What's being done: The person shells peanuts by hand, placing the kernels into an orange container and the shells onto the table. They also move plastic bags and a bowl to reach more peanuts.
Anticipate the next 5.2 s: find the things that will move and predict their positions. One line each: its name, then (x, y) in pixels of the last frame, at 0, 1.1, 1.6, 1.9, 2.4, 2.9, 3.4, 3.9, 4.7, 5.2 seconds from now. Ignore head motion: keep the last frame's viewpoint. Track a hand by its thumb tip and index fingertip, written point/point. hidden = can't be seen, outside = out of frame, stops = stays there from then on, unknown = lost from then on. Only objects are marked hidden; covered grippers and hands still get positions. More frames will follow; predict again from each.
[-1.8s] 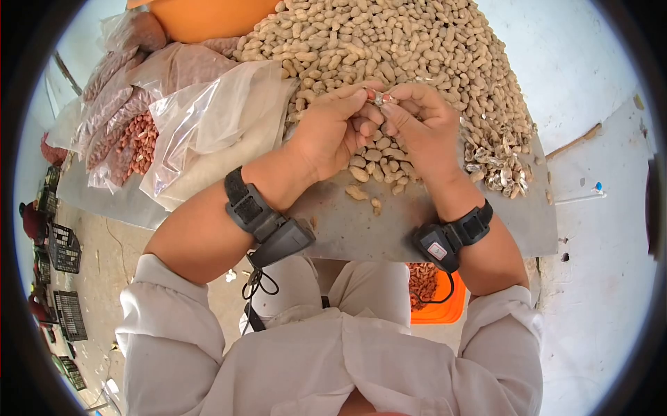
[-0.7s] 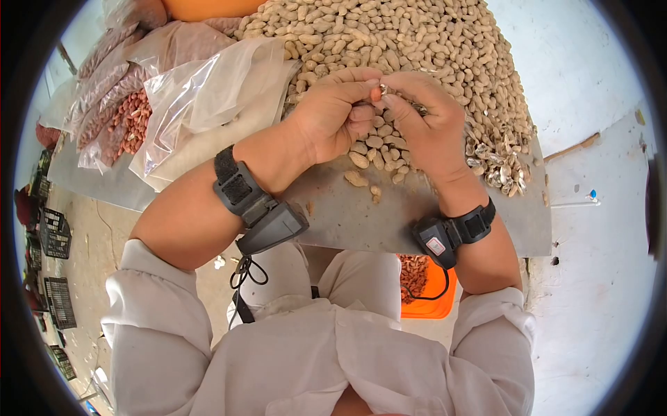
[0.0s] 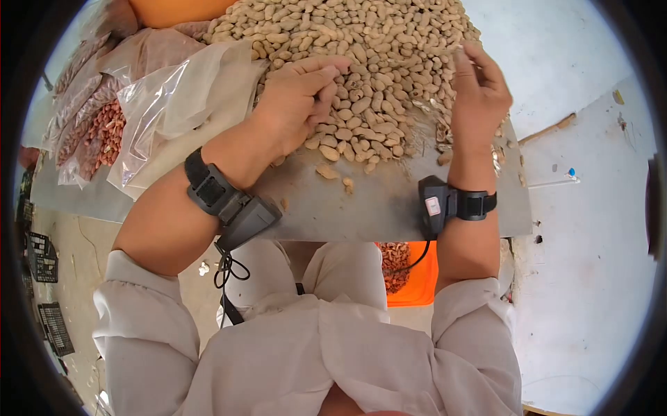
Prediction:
peanut pod: hidden (346, 93) (353, 65) (347, 69) (348, 70) (346, 72) (347, 77) (352, 67) (337, 82) hidden
handful of red peanut kernels: hidden hidden hidden hidden (311, 76) (310, 79) hidden hidden (320, 88) hidden
left hand: (331, 69)/(349, 67) (315, 58)/(330, 54) (344, 70)/(355, 63) (343, 71)/(350, 66) (343, 75)/(348, 65) (342, 76)/(346, 75) (337, 76)/(343, 80) (334, 64)/(341, 63) (321, 67)/(325, 81) (316, 57)/(337, 58)
right hand: (457, 56)/(461, 48) (361, 105)/(349, 92) (364, 70)/(363, 62) (358, 73)/(349, 66) (353, 77)/(344, 70) (352, 84)/(350, 75) (357, 75)/(355, 73) (373, 65)/(367, 64) (352, 79)/(347, 72) (456, 74)/(447, 70)

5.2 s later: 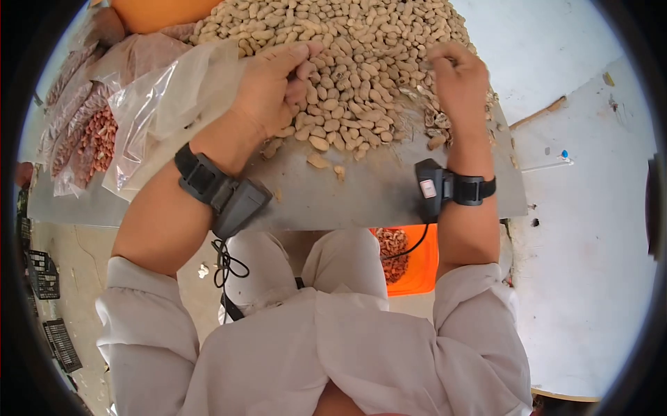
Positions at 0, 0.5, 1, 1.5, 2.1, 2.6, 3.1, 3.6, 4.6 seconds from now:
peanut pod: hidden (394, 87) (351, 60) (332, 58) (335, 67) (332, 67) (339, 58) (324, 68) hidden
left hand: (301, 49)/(322, 50) (301, 49)/(318, 48) (330, 64)/(334, 59) (323, 53)/(329, 53) (335, 61)/(340, 61) (329, 58)/(334, 64) (321, 48)/(332, 54) (309, 63)/(313, 69) (299, 44)/(309, 55)
right hand: (439, 59)/(430, 55) (395, 96)/(394, 87) (357, 66)/(357, 63) (345, 57)/(338, 57) (336, 76)/(330, 65) (337, 75)/(328, 54) (341, 67)/(342, 54) (334, 74)/(321, 57) (413, 71)/(414, 67)

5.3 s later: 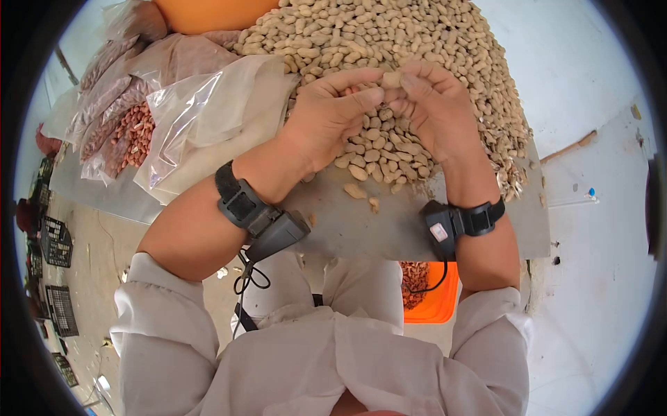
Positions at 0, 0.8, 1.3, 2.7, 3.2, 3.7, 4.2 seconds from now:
peanut pod: (392, 79) (383, 110) (377, 111) (376, 106) (498, 133) hidden hidden
peanut pod: hidden hidden hidden hidden hidden (406, 90) (390, 95)
handful of red peanut kernels: (350, 92) (359, 113) hidden hidden hidden hidden hidden
left hand: (379, 91)/(384, 76) (381, 116)/(383, 118) (380, 115)/(381, 118) (372, 111)/(382, 117) (375, 96)/(384, 94) (368, 89)/(379, 90) (381, 101)/(382, 94)
right hand: (410, 75)/(400, 73) (376, 123)/(370, 118) (377, 116)/(370, 113) (382, 119)/(376, 100) (499, 135)/(496, 127) (413, 100)/(409, 89) (396, 94)/(386, 85)

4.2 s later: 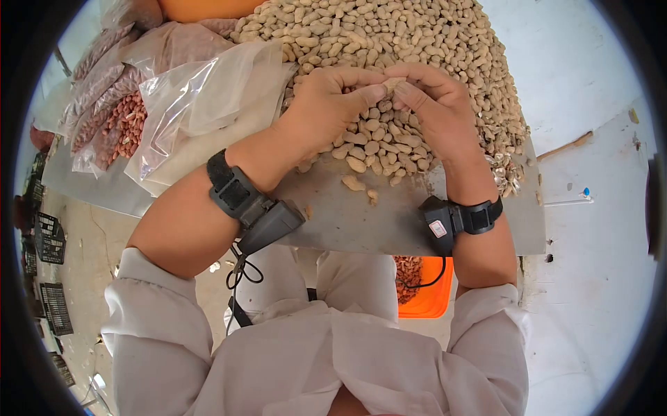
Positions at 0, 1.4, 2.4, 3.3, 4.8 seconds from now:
peanut pod: (393, 85) (386, 84) (486, 86) hidden hidden
peanut pod: hidden hidden hidden (386, 76) (382, 97)
left hand: (383, 91)/(383, 84) (375, 76)/(383, 87) (360, 75)/(373, 82) (376, 78)/(383, 77) (382, 87)/(383, 89)
right hand: (399, 84)/(389, 74) (389, 90)/(381, 82) (490, 91)/(489, 81) (391, 86)/(393, 78) (384, 101)/(380, 93)

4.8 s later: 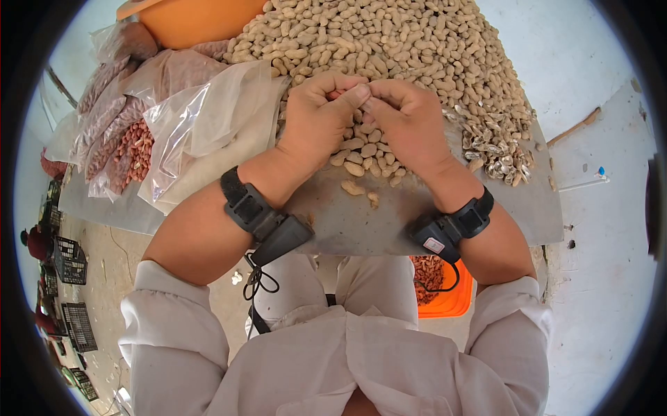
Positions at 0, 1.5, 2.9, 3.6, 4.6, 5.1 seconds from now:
peanut pod: (367, 100) (502, 81) hidden hidden hidden hidden
peanut pod: hidden hidden (374, 98) (370, 85) hidden hidden
handful of red peanut kernels: (335, 95) (326, 96) (344, 108) hidden (333, 106) (335, 107)
left hand: (365, 89)/(367, 91) (333, 73)/(351, 78) (377, 108)/(377, 112) (359, 84)/(369, 95) (337, 78)/(364, 83) (342, 75)/(365, 82)
right hand: (370, 103)/(366, 95) (500, 74)/(502, 67) (380, 95)/(373, 95) (386, 81)/(373, 74) (521, 61)/(528, 51) (396, 117)/(390, 104)

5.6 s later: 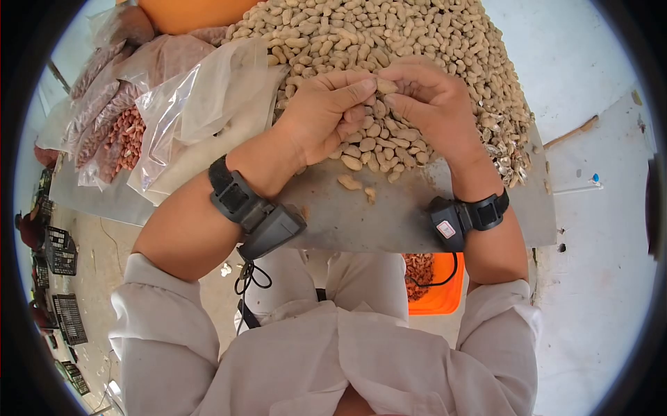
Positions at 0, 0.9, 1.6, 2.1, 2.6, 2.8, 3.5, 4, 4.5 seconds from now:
peanut pod: (386, 85) (380, 92) (375, 89) (372, 88) (374, 86) (376, 85) (417, 89) (485, 80) hidden
handful of red peanut kernels: (343, 97) (354, 96) (356, 106) (352, 107) (351, 105) (351, 106) (351, 107) (342, 100) (347, 101)
left hand: (368, 80)/(380, 86) (391, 100)/(391, 77) (366, 74)/(373, 97) (358, 76)/(361, 94) (358, 76)/(364, 92) (360, 78)/(367, 94) (364, 82)/(375, 92) (353, 73)/(371, 80) (360, 77)/(369, 82)
right hand: (391, 97)/(384, 80) (382, 96)/(379, 87) (380, 98)/(378, 87) (382, 97)/(377, 77) (385, 94)/(379, 75) (386, 94)/(381, 74) (397, 85)/(395, 70) (472, 73)/(469, 59) (414, 112)/(401, 100)

